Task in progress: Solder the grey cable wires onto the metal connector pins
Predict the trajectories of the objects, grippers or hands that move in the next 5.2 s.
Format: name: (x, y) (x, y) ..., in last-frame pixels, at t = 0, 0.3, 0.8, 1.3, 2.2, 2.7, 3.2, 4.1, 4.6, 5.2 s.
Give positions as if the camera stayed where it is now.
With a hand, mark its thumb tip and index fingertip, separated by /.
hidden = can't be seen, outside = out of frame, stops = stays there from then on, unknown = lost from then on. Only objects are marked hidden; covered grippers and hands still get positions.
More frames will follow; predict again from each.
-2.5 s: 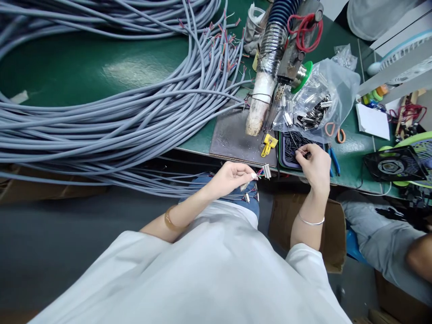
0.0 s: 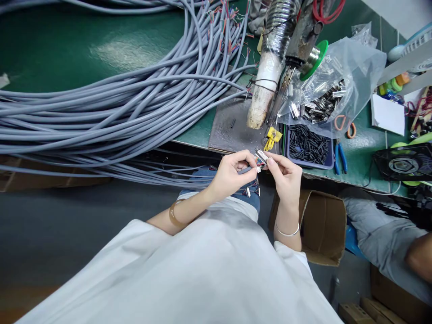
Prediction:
grey cable with metal connector: (259, 164) (259, 163) (257, 160) (256, 152) (258, 141) (257, 141) (257, 144) (258, 141) (260, 148) (254, 172)
left hand: (261, 170)/(255, 171) (261, 172)/(253, 169) (260, 165)/(251, 163) (258, 156)/(250, 157) (263, 146)/(253, 148) (262, 145)/(251, 147) (260, 148)/(251, 149) (260, 143)/(252, 145) (262, 155)/(254, 155) (253, 179)/(255, 182)
right hand: (268, 160)/(263, 153) (264, 168)/(262, 163) (290, 164)/(293, 156) (267, 158)/(266, 160) (269, 147)/(267, 148) (268, 146)/(267, 147) (268, 149)/(267, 152) (269, 147)/(269, 149) (273, 153)/(275, 155) (306, 208)/(288, 191)

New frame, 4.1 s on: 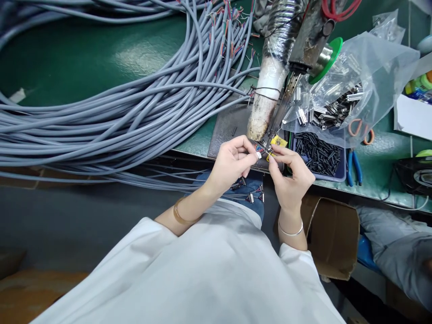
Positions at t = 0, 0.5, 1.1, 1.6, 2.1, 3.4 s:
grey cable with metal connector: (259, 153) (261, 160) (255, 184) (252, 187) (250, 188) (236, 202)
thin metal pick: hidden hidden (307, 183) (296, 183) (288, 178) (297, 180)
left hand: (261, 155)/(252, 156) (263, 167)/(254, 167) (253, 191)/(255, 195) (249, 194)/(250, 197) (248, 194)/(248, 198) (239, 189)/(246, 185)
right hand: (271, 159)/(271, 162) (275, 165)/(277, 168) (308, 237)/(289, 213) (295, 210)/(290, 201) (262, 198)/(259, 194) (288, 202)/(282, 200)

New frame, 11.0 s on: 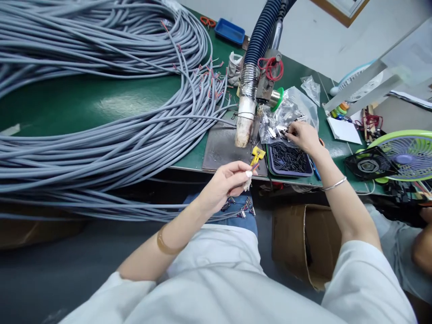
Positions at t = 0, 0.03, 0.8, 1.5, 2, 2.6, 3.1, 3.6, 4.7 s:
grey cable with stripped wires: (248, 172) (249, 169) (249, 173) (248, 172) (256, 178) (254, 178) (254, 180) (252, 182) (248, 181)
metal connector: (284, 132) (285, 132) (258, 180) (262, 179) (282, 162) (260, 167) (260, 169) (255, 169) (255, 169)
right hand: (293, 123)/(291, 133) (293, 125)/(293, 133) (260, 173)/(264, 178) (272, 177)/(278, 181) (285, 171)/(285, 172) (260, 177)/(260, 174) (262, 179)/(258, 177) (259, 178)/(258, 179) (257, 179)/(257, 178)

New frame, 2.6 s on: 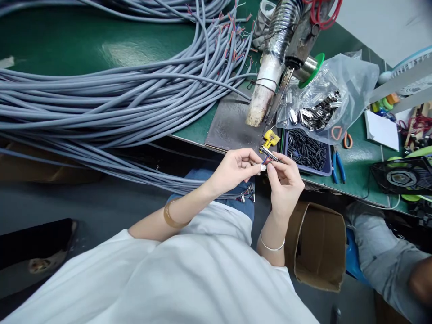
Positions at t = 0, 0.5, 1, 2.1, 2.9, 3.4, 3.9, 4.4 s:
grey cable with stripped wires: (261, 166) (260, 168) (257, 170) (253, 168) (253, 169) (229, 168) (251, 153) (250, 143)
metal connector: (270, 155) (269, 157) (263, 156) (264, 156) (265, 156) (276, 156) (267, 152) (264, 145)
left hand: (269, 169)/(262, 167) (263, 169)/(264, 170) (264, 173)/(259, 172) (259, 169)/(260, 169) (262, 169)/(256, 167) (231, 169)/(226, 166) (260, 157)/(253, 156) (262, 146)/(254, 148)
right hand: (268, 166)/(268, 162) (269, 169)/(266, 166) (266, 167)/(264, 167) (264, 168)/(263, 167) (260, 171)/(261, 170) (276, 169)/(277, 167) (269, 164)/(270, 168) (265, 156)/(265, 160)

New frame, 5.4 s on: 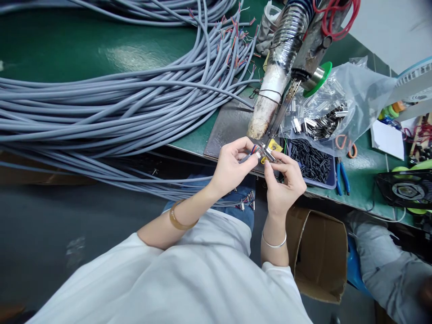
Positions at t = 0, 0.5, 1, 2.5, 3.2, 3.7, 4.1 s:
grey cable with stripped wires: (252, 154) (252, 156) (251, 157) (250, 161) (252, 169) (252, 171) (249, 175)
metal connector: (267, 154) (266, 156) (265, 156) (264, 157) (262, 176) stops
left hand: (263, 157)/(256, 158) (261, 160)/(255, 160) (260, 158)/(254, 161) (257, 161)/(257, 165) (255, 175)/(257, 166) (256, 176)/(254, 168) (257, 175)/(256, 172)
right hand: (267, 162)/(267, 167) (268, 167)/(268, 170) (266, 164)/(266, 169) (263, 166)/(263, 169) (276, 179)/(275, 165) (264, 177)/(266, 162) (258, 182)/(255, 179)

